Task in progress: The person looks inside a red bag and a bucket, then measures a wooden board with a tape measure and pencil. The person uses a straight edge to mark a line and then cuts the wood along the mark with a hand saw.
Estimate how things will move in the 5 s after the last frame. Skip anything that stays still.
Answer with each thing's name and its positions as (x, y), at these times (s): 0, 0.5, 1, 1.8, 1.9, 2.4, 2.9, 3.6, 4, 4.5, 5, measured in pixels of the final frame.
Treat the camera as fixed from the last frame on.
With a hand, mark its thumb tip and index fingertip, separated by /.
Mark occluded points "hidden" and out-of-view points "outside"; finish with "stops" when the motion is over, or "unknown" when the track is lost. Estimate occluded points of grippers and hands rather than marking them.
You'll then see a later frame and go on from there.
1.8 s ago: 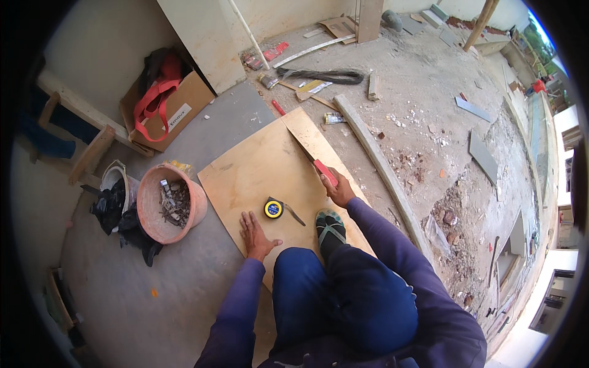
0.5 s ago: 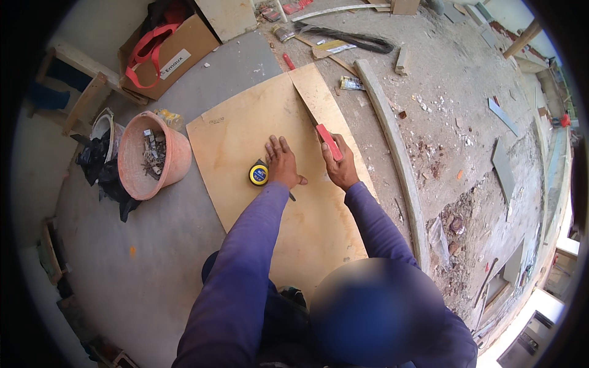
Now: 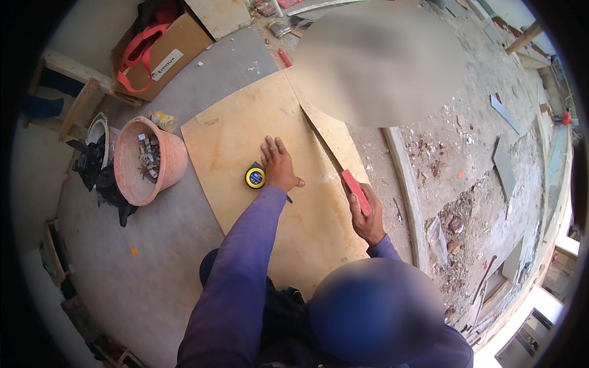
hand saw with red handle: (345, 175) (341, 178) (342, 176) (352, 211) (355, 209) (356, 208) (358, 211) (341, 179) (342, 175) (350, 182) (349, 186)
right hand: (349, 196)/(351, 184) (345, 201)/(350, 187) (349, 198)/(353, 186) (354, 228)/(358, 215) (357, 228)/(360, 215) (356, 227)/(360, 214) (359, 232)/(363, 220) (347, 207)/(352, 198) (347, 203)/(352, 194) (352, 208)/(358, 198) (350, 212)/(355, 205)

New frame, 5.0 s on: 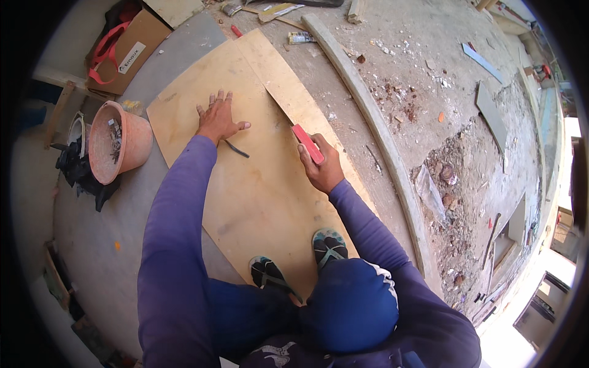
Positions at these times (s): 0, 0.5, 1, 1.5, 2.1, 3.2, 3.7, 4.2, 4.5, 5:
hand saw with red handle: (296, 129) (292, 131) (300, 137) (307, 143) (297, 147) (308, 161) (314, 161) (339, 205) (338, 209) (336, 203)
left hand: (238, 127)/(221, 97) (168, 171)/(163, 173) (152, 204)/(148, 202) (153, 209)/(150, 210) (152, 167)/(150, 173) (279, 198)/(273, 168) (281, 187)/(273, 159) unknown
right hand: (303, 157)/(308, 150) (303, 156)/(310, 150) (304, 164)/(310, 157) (310, 170)/(315, 162) (305, 167)/(308, 161) (314, 185)/(317, 170) (322, 184)/(324, 175) (347, 227)/(349, 217) (343, 230)/(346, 218) (342, 222)/(344, 206)

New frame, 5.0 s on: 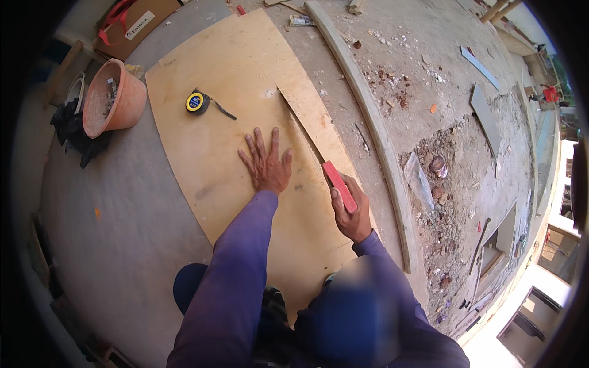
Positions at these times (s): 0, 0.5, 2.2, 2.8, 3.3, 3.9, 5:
hand saw with red handle: (328, 166) (326, 158) (322, 163) (350, 209) (341, 203) (322, 152) (331, 181)
right hand: (331, 186)/(336, 171) (331, 178)/(335, 164) (326, 185)/(331, 171) (348, 221)/(353, 205) (343, 223)/(348, 207) (328, 185)/(334, 173) (337, 210)/(342, 198)

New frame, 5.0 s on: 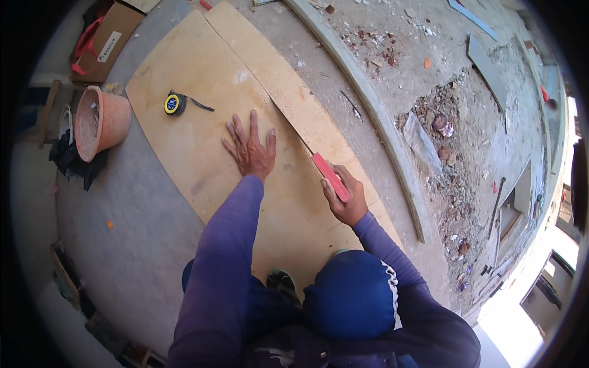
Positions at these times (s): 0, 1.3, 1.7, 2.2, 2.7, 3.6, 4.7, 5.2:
hand saw with red handle: (316, 157) (325, 158) (343, 194) (324, 161) (328, 168) (346, 192) (338, 188) (343, 195)
right hand: (327, 187)/(330, 173) (334, 189)/(338, 176) (348, 218)/(352, 204) (333, 184)/(333, 168) (339, 194)/(340, 184) (355, 216)/(356, 205) (346, 216)/(349, 202) (351, 220)/(354, 209)

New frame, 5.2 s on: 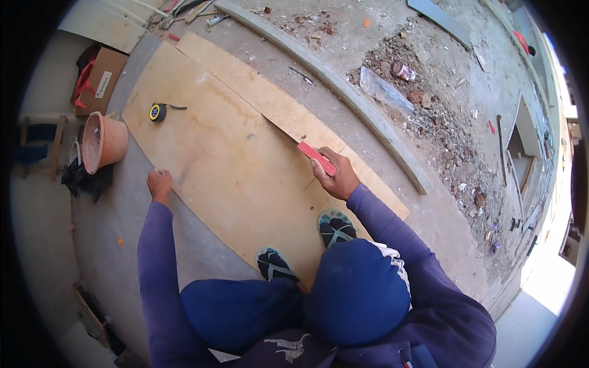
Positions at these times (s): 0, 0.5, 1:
hand saw with red handle: (302, 145) (309, 157) (317, 163)
left hand: (162, 172)/(160, 176) (162, 157)/(160, 164) (150, 165)/(148, 172)
right hand: (317, 169)/(319, 159) (324, 181)/(325, 169) (335, 191)/(336, 179)

